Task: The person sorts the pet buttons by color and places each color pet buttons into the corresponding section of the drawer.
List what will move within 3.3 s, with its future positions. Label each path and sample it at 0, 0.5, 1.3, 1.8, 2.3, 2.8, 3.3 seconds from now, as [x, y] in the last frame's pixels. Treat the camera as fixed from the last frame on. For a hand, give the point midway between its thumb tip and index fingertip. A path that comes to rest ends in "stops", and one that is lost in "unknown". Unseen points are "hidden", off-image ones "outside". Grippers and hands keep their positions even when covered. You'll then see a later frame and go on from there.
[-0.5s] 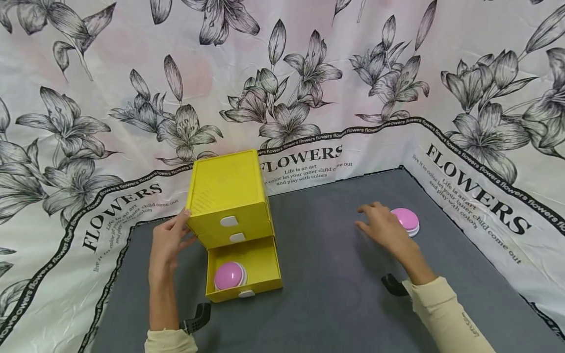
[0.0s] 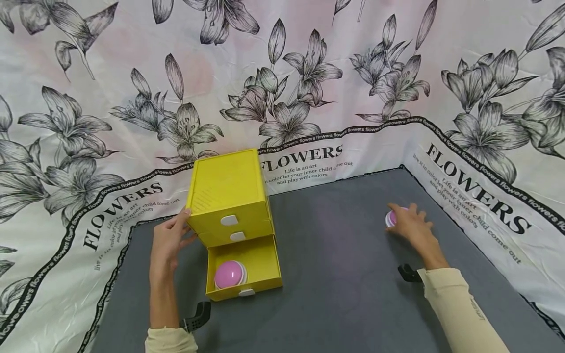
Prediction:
pink pet button with white base: [402, 222] [402, 224] [325, 231] [262, 259] [260, 268] stops
right hand: [391, 219] [392, 221] [318, 230] [260, 260] [258, 270] [256, 264] [252, 294]

